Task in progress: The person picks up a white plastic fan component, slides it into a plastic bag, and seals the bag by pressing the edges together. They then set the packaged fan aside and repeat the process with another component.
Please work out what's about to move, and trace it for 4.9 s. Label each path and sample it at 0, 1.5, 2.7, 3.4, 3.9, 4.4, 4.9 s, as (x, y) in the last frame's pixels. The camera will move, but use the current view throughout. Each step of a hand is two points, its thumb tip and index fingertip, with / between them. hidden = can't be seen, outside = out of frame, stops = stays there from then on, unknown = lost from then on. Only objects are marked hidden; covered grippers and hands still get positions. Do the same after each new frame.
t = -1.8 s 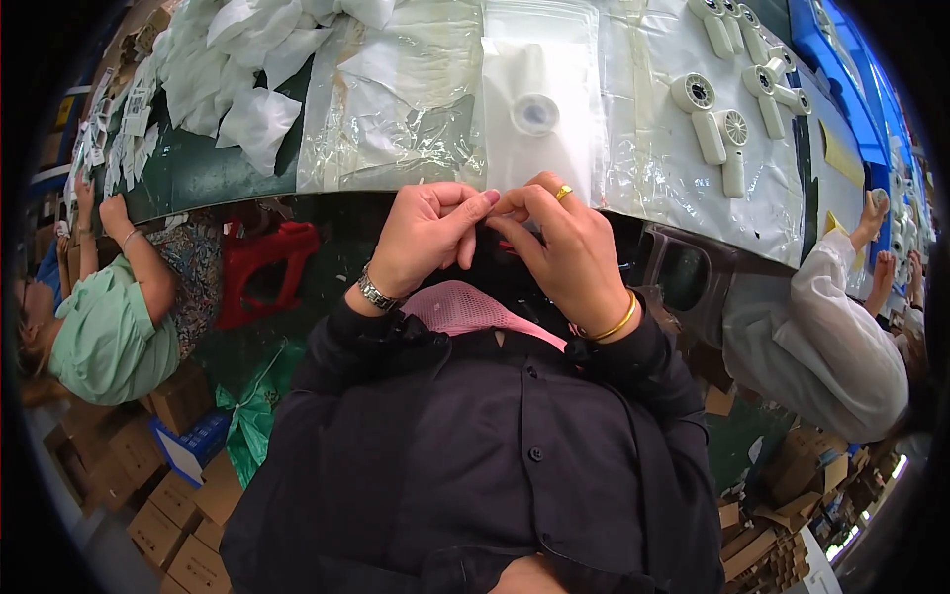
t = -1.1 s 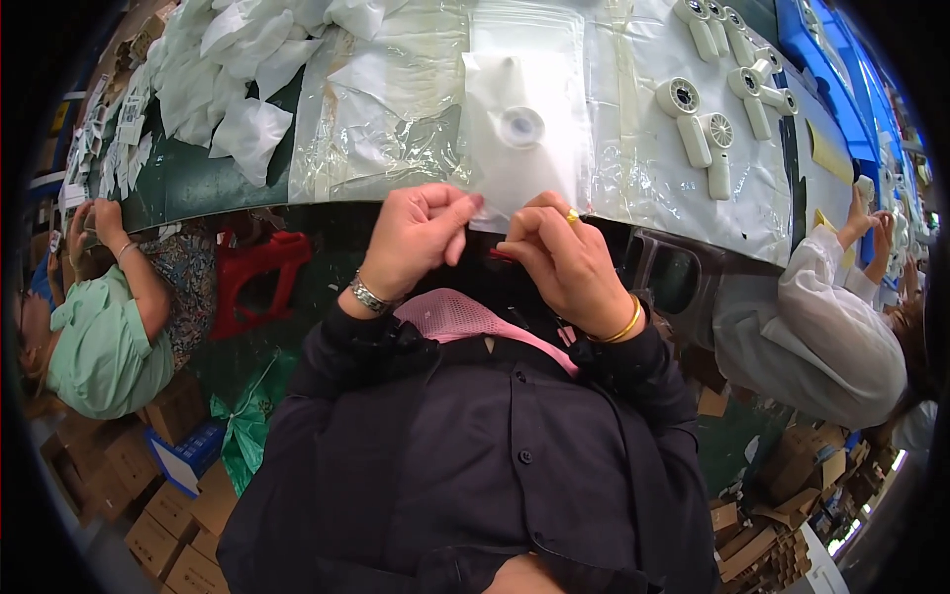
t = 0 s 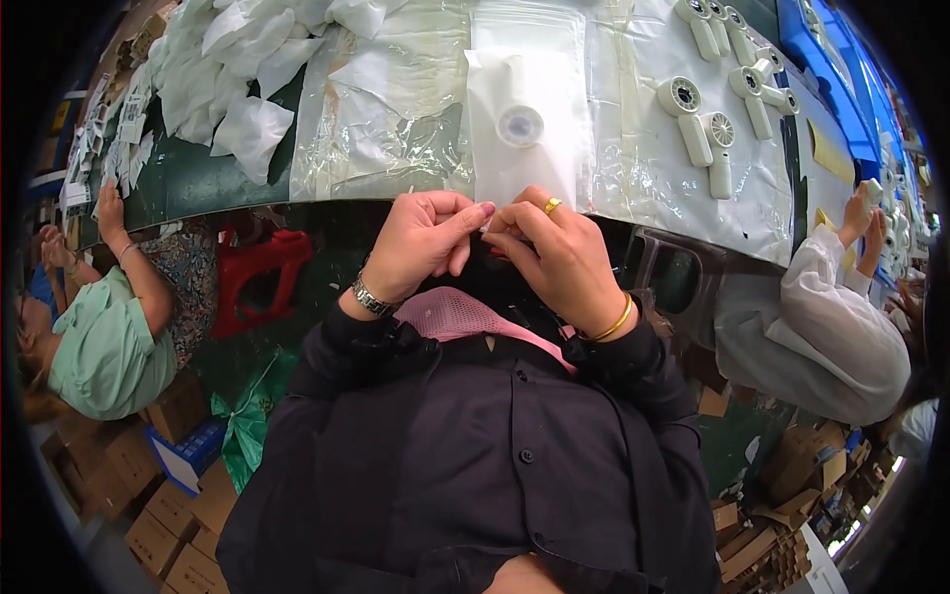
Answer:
white handheld fan: (518, 108) (471, 116) (510, 117) (509, 121) (508, 122) (522, 108) (436, 83)
translucent plastic bag: (524, 134) (479, 145) (514, 143) (515, 122) (514, 118) (532, 109) (441, 87)
left hand: (485, 204)/(486, 229) (421, 217)/(413, 227) (467, 204)/(479, 197) (470, 122)/(456, 140) (472, 119)/(451, 140) (533, 142)/(512, 93) (405, 73)/(411, 64)
right hand: (491, 238)/(503, 224) (699, 255)/(701, 250) (562, 208)/(557, 200) (548, 135)/(561, 153) (538, 135)/(555, 153) (574, 136)/(586, 127) (581, 135)/(584, 128)

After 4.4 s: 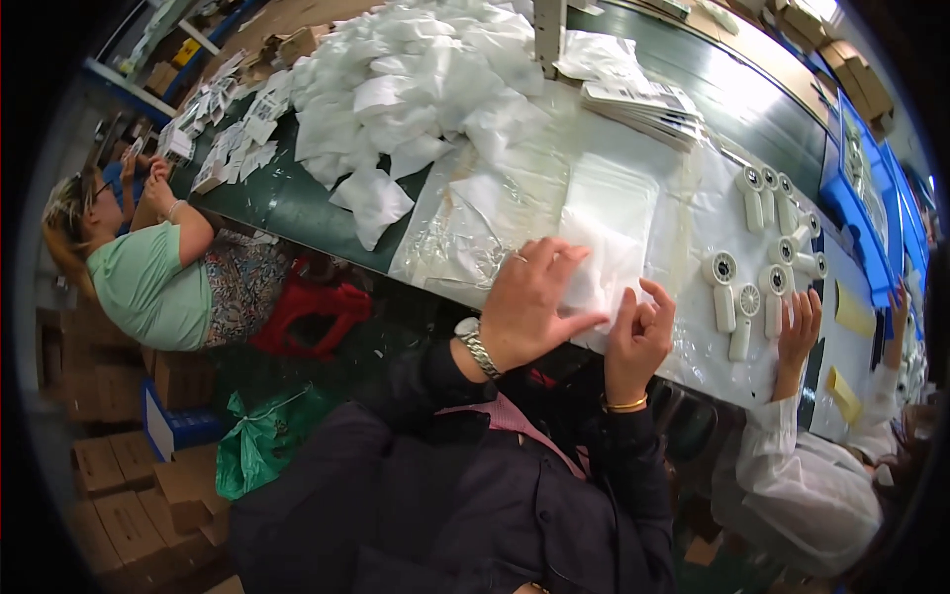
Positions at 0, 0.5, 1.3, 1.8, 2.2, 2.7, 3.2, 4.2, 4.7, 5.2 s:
white handheld fan: (592, 264) (532, 223) (502, 67) hidden hidden hidden hidden hidden hidden hidden
translucent plastic bag: (600, 267) (536, 228) (505, 68) hidden hidden hidden hidden hidden hidden hidden
white handheld fan: (723, 288) (723, 288) (723, 288) (723, 288) (712, 284) (699, 312) (628, 314) (638, 320) (634, 319) (630, 312)
left hand: (594, 294)/(588, 251) (512, 208)/(517, 198) (496, 102)/(484, 77) (554, 286)/(562, 283) (552, 288)/(561, 283) (553, 291)/(561, 286) (553, 295)/(563, 289) (548, 278)/(550, 276) (546, 279)/(546, 281) (568, 305)/(569, 293)
right hand: (627, 292)/(638, 286) (633, 293)/(636, 287) (627, 302)/(632, 296) (659, 301)/(675, 287) (675, 263)/(705, 271) (649, 315)/(683, 305) (578, 340)/(621, 309) (596, 348)/(641, 330) (603, 351)/(643, 335) (608, 343)/(651, 325)

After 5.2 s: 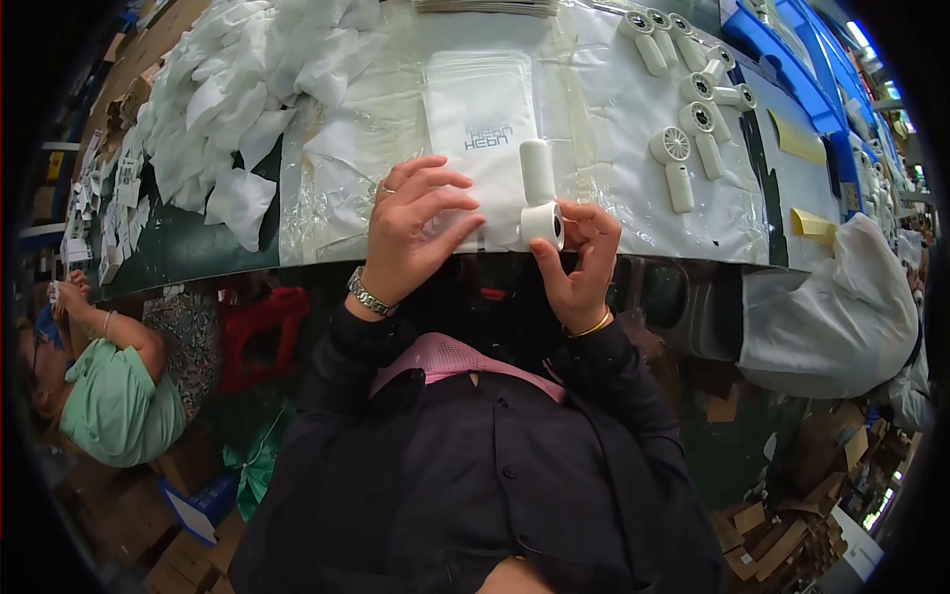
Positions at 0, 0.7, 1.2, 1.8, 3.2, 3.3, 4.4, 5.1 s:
white handheld fan: (539, 198) (529, 204) (511, 240) (512, 230) (512, 171) (512, 169) (488, 123) (484, 146)
translucent plastic bag: (484, 156) (485, 159) (488, 154) (491, 164) (492, 138) (493, 137) (499, 160) (499, 181)
left hand: (470, 215)/(465, 202) (487, 204)/(476, 202) (479, 186)/(468, 185) (480, 195)/(472, 189) (520, 216)/(512, 153) (521, 212)/(513, 151) (469, 221)/(446, 169) (467, 263)/(451, 230)
right hand: (531, 239)/(571, 203) (524, 254)/(565, 211) (524, 284)/(535, 248) (507, 271)/(527, 228) (544, 210)/(557, 180) (545, 210)/(557, 180) (549, 217)/(558, 196) (551, 241)/(562, 215)

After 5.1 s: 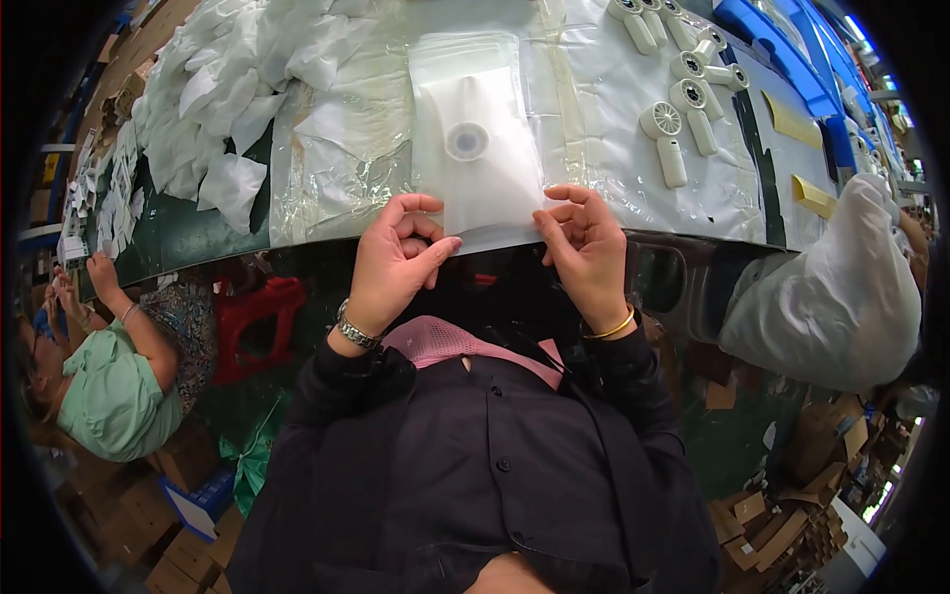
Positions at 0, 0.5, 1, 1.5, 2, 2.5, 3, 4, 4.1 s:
white handheld fan: (466, 123) (475, 129) (476, 134) (478, 132) (481, 133) (482, 133) (477, 137) (451, 150) (451, 150)
translucent plastic bag: (484, 160) (488, 165) (492, 168) (490, 166) (491, 162) (491, 163) (482, 170) (464, 180) (464, 180)
left hand: (453, 243)/(437, 211) (445, 232)/(453, 247) (453, 236)/(462, 252) (458, 238)/(468, 252) (455, 234)/(467, 256) (458, 235)/(467, 258) (447, 235)/(453, 252) (406, 279)/(404, 275) (384, 249)/(377, 232)
right hand: (537, 218)/(548, 193) (548, 230)/(553, 208) (505, 240)/(507, 230) (483, 250)/(487, 239) (466, 255)/(475, 240) (473, 256)/(478, 244) (509, 249)/(520, 237) (634, 226)/(645, 243) (637, 230)/(652, 244)

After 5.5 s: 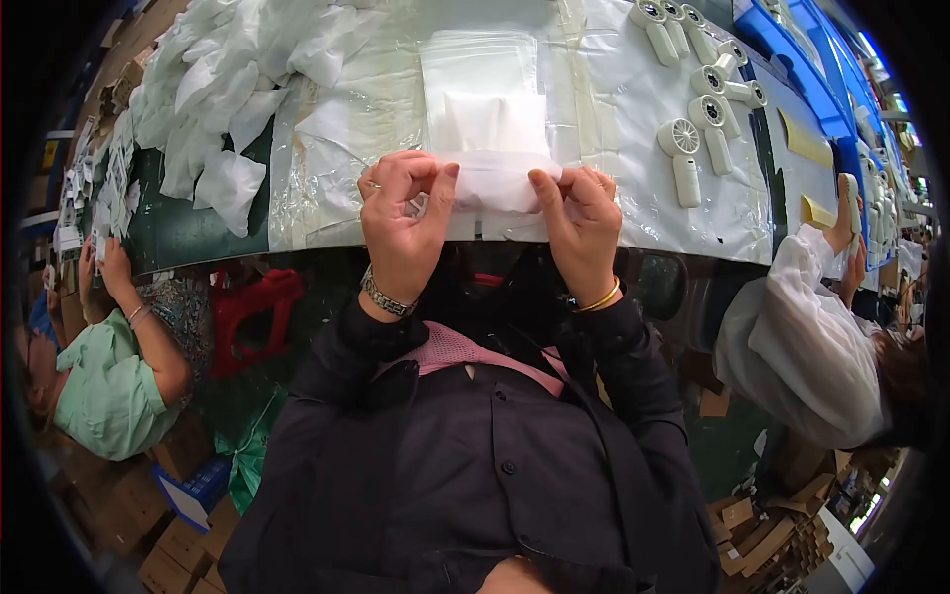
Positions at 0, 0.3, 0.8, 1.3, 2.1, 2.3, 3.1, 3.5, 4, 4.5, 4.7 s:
white handheld fan: (487, 151) (486, 156) (487, 159) (484, 155) (216, 155) (186, 196) hidden hidden hidden hidden hidden
translucent plastic bag: (496, 153) (497, 156) (495, 159) (493, 154) (213, 156) (183, 197) hidden hidden hidden hidden hidden
white handheld fan: (683, 157) (683, 157) (683, 157) (683, 157) (683, 157) (683, 157) (683, 157) (683, 157) (660, 150) (639, 151) (630, 151)
left hand: (455, 173)/(444, 178) (452, 160)/(439, 178) (451, 159)/(433, 179) (503, 177)/(474, 136) (219, 165)/(196, 179) (189, 195)/(170, 219) (265, 169)/(255, 173) (459, 182)/(446, 188) (466, 179)/(466, 168) (473, 171)/(482, 146) (478, 175)/(479, 158)
right hand: (528, 180)/(540, 184) (526, 168)/(539, 188) (532, 170)/(542, 187) (563, 170)/(574, 157) (580, 175)/(582, 164) (580, 173)/(583, 164) (584, 186)/(575, 170) (632, 189)/(639, 191) (661, 167)/(671, 151) (602, 165)/(637, 137) (597, 173)/(627, 141)

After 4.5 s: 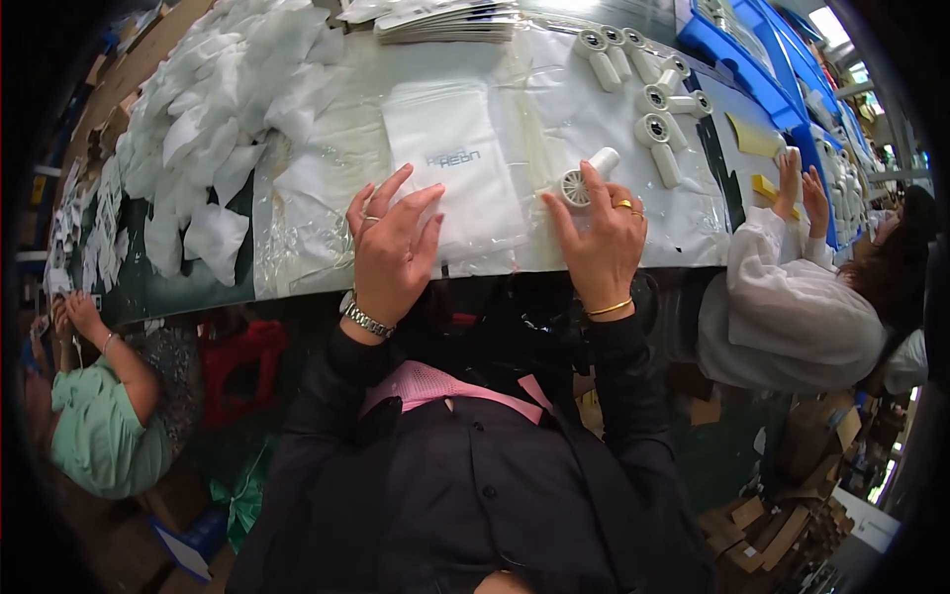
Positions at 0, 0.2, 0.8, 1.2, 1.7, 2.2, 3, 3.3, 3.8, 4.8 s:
white handheld fan: (588, 178) (578, 180) (492, 227) (480, 253) (475, 255) (465, 248) (461, 221) (463, 218) (476, 203) (444, 172)
left hand: (435, 216)/(441, 192) (441, 219)/(440, 203) (452, 228)/(447, 217) (439, 215)/(441, 214) (438, 218)/(442, 209) (438, 220)/(442, 211) (423, 235)/(432, 223) (423, 231)/(430, 221) (428, 234)/(430, 218) (430, 216)/(426, 163)
right hand: (555, 197)/(584, 166) (550, 205)/(575, 171) (489, 270)/(502, 220) (498, 294)/(487, 248) (491, 295)/(481, 248) (472, 288)/(476, 244) (450, 270)/(467, 236) (445, 261)/(466, 227) (485, 233)/(510, 187) (482, 235)/(486, 207)

